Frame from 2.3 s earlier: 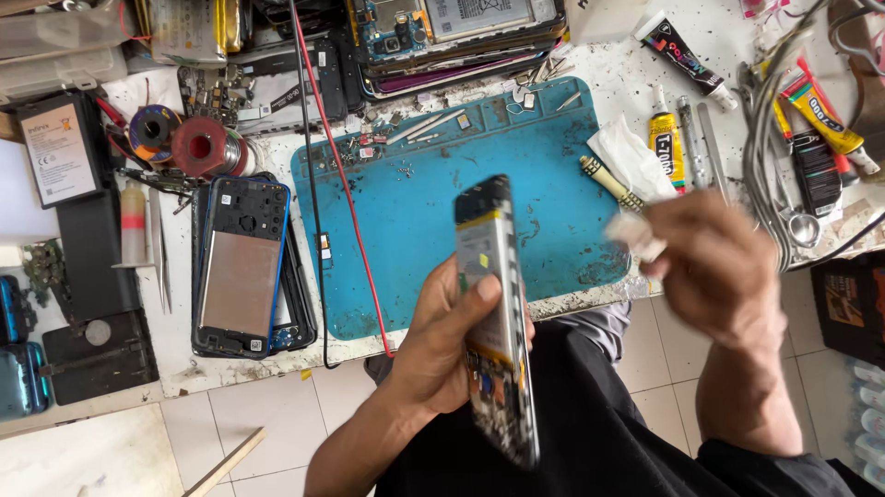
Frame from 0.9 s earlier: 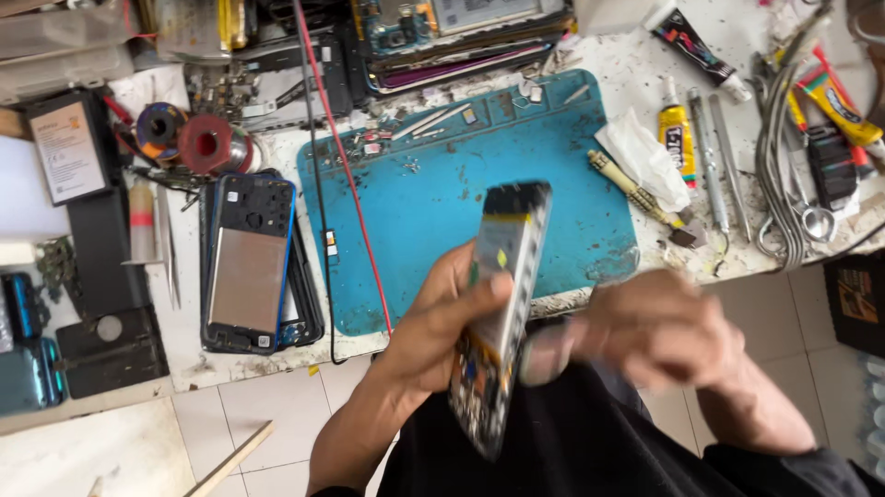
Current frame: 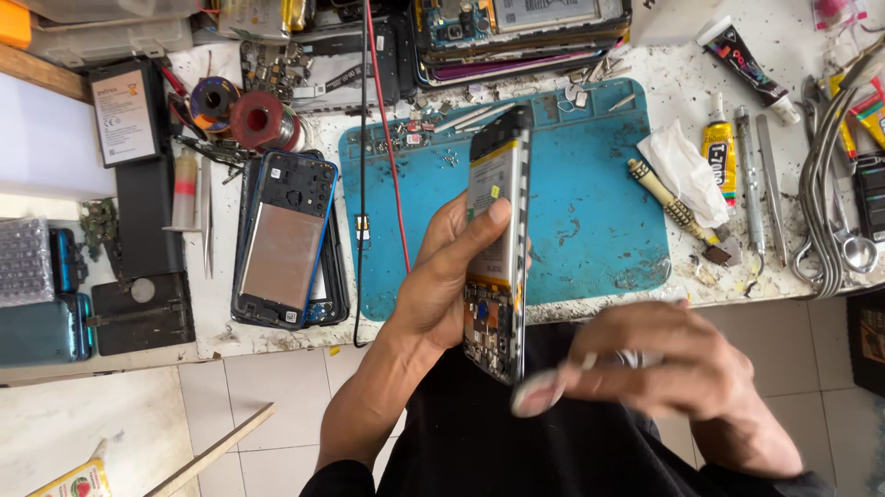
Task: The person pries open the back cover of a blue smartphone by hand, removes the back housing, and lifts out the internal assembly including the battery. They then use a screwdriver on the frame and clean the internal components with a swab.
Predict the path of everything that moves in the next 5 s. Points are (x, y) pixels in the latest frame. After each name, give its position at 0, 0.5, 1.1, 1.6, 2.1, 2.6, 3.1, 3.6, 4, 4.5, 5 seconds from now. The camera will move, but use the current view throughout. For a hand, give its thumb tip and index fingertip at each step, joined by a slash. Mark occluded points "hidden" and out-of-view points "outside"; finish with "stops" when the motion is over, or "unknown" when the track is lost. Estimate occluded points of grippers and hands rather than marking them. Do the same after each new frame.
opened smartphone with exposed battery: (498, 246) (506, 262) (517, 315) (541, 266) (562, 251) (555, 233) (552, 239) (553, 245) (539, 279) (543, 285) (551, 263)
white toothbrush with reddish head: (581, 370) (630, 350) (617, 316) (765, 166) (642, 284) (609, 269) (614, 269) (637, 317) (644, 286) (627, 336) (618, 355)
left hand: (501, 207)/(522, 198) (511, 228)/(536, 205) (531, 323)/(548, 244) (558, 289)/(570, 238) (573, 258)/(583, 202) (568, 249)/(568, 184) (568, 247)/(569, 191) (578, 256)/(571, 200) (577, 291)/(568, 253) (575, 280)/(571, 252) (579, 265)/(578, 218)
right hand: (603, 406)/(579, 376) (647, 322)/(636, 324) (622, 330)/(622, 325) (775, 167)/(781, 150) (640, 269)/(651, 254) (612, 265)/(647, 281) (620, 263)/(649, 274) (606, 299)/(613, 303) (665, 258)/(695, 289) (627, 319)/(668, 346) (566, 345)/(576, 344)

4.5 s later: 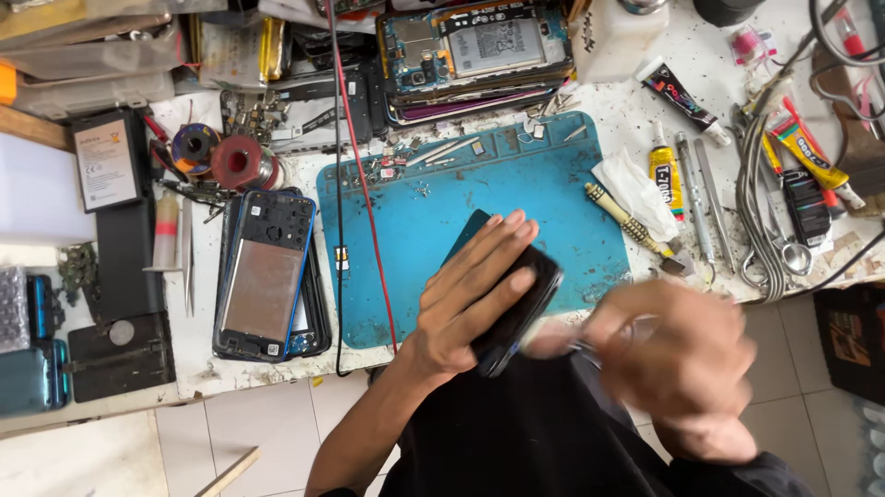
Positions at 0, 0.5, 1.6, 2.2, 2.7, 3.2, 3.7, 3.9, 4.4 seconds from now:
opened smartphone with exposed battery: (509, 298) (515, 278) (557, 254) (448, 228) (494, 242) (505, 250) (504, 251) (498, 241) (514, 264)
white toothbrush with reddish head: (586, 340) (578, 357) (794, 309) (674, 272) (611, 364) (594, 327) (602, 320) (584, 350) (583, 374)
left hand: (538, 292)/(529, 265) (541, 279)/(535, 235) (479, 359)/(344, 204) (455, 249)/(460, 230) (491, 257)/(514, 245) (502, 268)/(524, 246) (499, 272)/(523, 245) (489, 258)/(512, 243) (504, 294)/(531, 258)
right hand: (586, 324)/(622, 345) (534, 353)/(539, 349) (662, 293)/(739, 284) (702, 290)/(643, 232) (607, 354)/(629, 356) (591, 344)/(605, 345) (563, 330)/(588, 338) (549, 348)/(570, 336) (557, 344)/(596, 365)

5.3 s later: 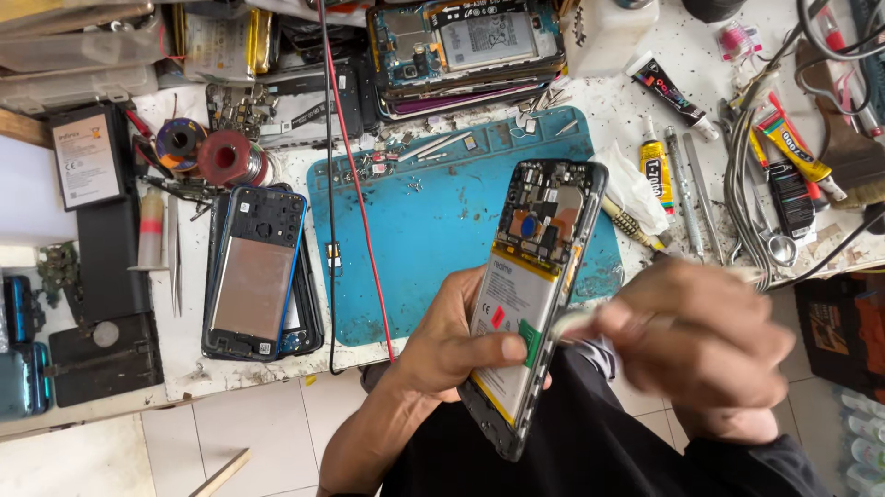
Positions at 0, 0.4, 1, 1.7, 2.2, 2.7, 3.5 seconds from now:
opened smartphone with exposed battery: (531, 301) (527, 308) (533, 341) (545, 353) (506, 317) (516, 333) (490, 352)
white toothbrush with reddish head: (611, 315) (597, 369) (629, 316) (680, 270) (659, 273) (605, 328) (648, 291)
left hand: (517, 348)/(544, 291) (508, 356)/(538, 294) (504, 402)/(551, 333) (526, 433)/(555, 340) (524, 287)/(509, 239) (537, 309)/(518, 255) (539, 327)/(542, 290)
right hand: (588, 315)/(614, 311) (561, 378)/(573, 363) (611, 292)/(636, 295) (685, 259)/(716, 250) (671, 273)/(686, 253) (609, 307)/(613, 299) (643, 259)/(662, 260)

